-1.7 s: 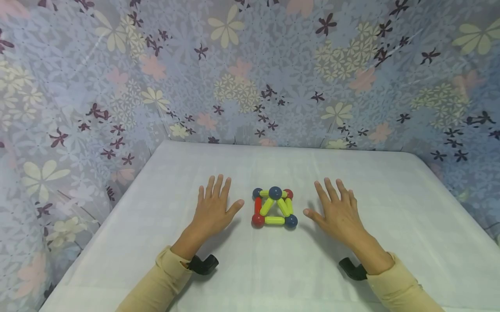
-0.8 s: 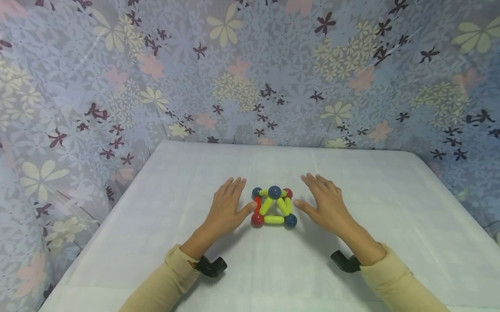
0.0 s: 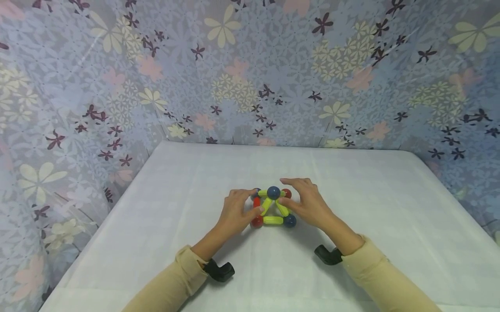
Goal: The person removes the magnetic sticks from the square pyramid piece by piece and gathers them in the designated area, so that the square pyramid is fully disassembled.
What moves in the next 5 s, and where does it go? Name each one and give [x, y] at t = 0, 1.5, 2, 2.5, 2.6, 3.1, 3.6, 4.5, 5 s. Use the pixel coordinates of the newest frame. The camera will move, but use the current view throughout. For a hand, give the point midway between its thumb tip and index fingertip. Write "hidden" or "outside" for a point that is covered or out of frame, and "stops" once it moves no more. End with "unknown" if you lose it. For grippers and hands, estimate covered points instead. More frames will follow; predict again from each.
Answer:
left hand: [266, 199] [277, 208] [280, 211] [279, 212] [279, 211] [276, 212] [270, 217] [271, 196] [275, 193]

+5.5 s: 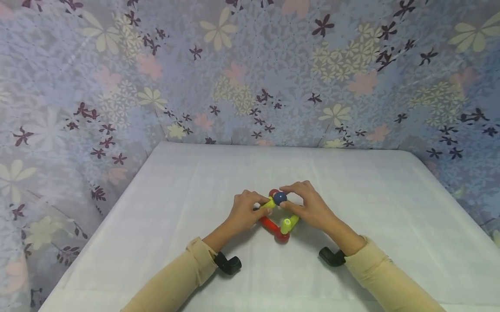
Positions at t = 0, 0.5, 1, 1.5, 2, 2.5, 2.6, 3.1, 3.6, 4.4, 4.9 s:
magnetic stick-and-ball pyramid frame: [279, 216] [273, 215] [275, 213] [272, 207] stops
blue magnetic ball: [280, 198] [274, 199] [277, 195] [275, 190] [277, 184] [278, 178] [278, 178] [277, 179] [276, 178] [281, 176] [298, 175]
lime green magnetic stick: hidden [268, 195] [270, 192] [268, 187] [266, 188] [267, 186] [268, 186] [268, 186] [267, 187] [259, 186] [254, 184]
lime green magnetic stick: [268, 205] [262, 206] [261, 203] [252, 200] [256, 210] stops
left hand: [277, 205] [271, 206] [267, 202] [258, 199] [263, 210] [263, 206] [261, 200] [274, 186] [274, 188] [267, 187] [262, 187]
right hand: [286, 197] [276, 199] [280, 195] [278, 189] [281, 182] [282, 176] [282, 176] [282, 176] [280, 178] [285, 174] [301, 173]

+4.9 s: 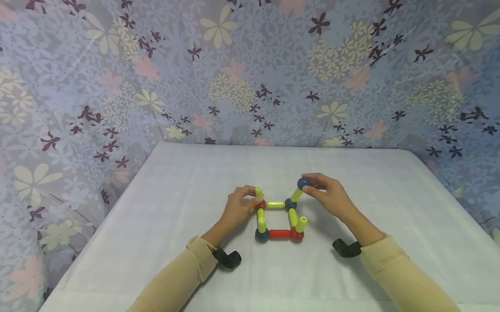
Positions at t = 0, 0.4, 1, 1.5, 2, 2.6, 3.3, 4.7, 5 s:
magnetic stick-and-ball pyramid frame: [278, 218] [276, 217] [274, 216] [254, 213] [248, 213] stops
blue magnetic ball: [303, 184] [316, 192] [317, 201] [300, 202] [294, 203] [295, 203] [295, 203] [308, 180] [312, 175]
lime green magnetic stick: [259, 193] [256, 192] [255, 191] [238, 187] [232, 188] stops
lime green magnetic stick: [261, 224] [259, 223] [257, 222] [233, 217] [225, 215] stops
left hand: [267, 196] [264, 195] [263, 193] [246, 188] [248, 170] [286, 184] [285, 200] stops
right hand: [307, 182] [320, 189] [322, 200] [306, 202] [301, 201] [301, 202] [301, 202] [314, 179] [318, 173]

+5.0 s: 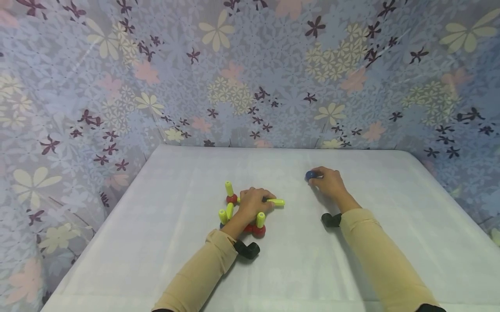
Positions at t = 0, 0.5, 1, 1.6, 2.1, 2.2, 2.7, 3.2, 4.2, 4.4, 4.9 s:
magnetic stick-and-ball pyramid frame: [244, 216] [244, 215] [244, 215] [245, 215] [250, 216] [254, 218] [279, 225] [282, 226] stops
lime green magnetic stick: [229, 188] [229, 188] [229, 188] [229, 188] [233, 189] [238, 192] [261, 199] [256, 203] [252, 208] [252, 208] [245, 203]
lime green magnetic stick: [223, 217] [223, 217] [223, 217] [223, 218] [229, 220] [235, 223] [262, 231] [266, 232] stops
left hand: [280, 201] [278, 187] [252, 173] [239, 186] [244, 189] [248, 191] [271, 198] [265, 201] [259, 208] [259, 208] [252, 203]
right hand: [316, 174] [319, 171] [295, 180] [256, 199] [260, 203] [264, 205] [286, 212] [290, 212] [274, 209] stops

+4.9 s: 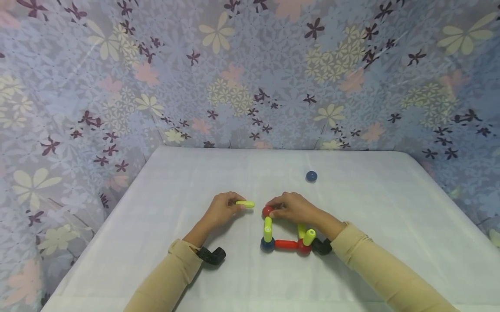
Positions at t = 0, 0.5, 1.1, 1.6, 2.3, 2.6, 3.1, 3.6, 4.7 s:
lime green magnetic stick: [245, 204] [252, 179] stops
lime green magnetic stick: [268, 234] [268, 234] [267, 234] [268, 234] [268, 233] [262, 224] [262, 203] [266, 199] [259, 209]
left hand: [252, 204] [259, 180] [261, 175] [264, 190] [278, 235] [271, 225] [270, 202] [274, 200] [266, 209]
right hand: [274, 211] [274, 212] [274, 212] [274, 212] [273, 210] [279, 208] [300, 212] [295, 209] [297, 215]

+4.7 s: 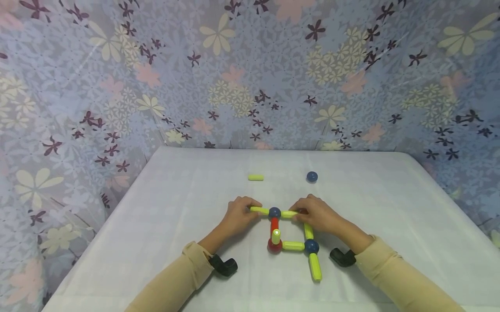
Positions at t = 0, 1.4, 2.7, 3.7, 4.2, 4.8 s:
lime green magnetic stick: [259, 210] [251, 206] [257, 182] stops
left hand: [266, 210] [259, 205] [266, 187] [286, 240] [276, 222] [280, 207]
right hand: [298, 215] [280, 214] [281, 214] [281, 214] [294, 210] [311, 219]

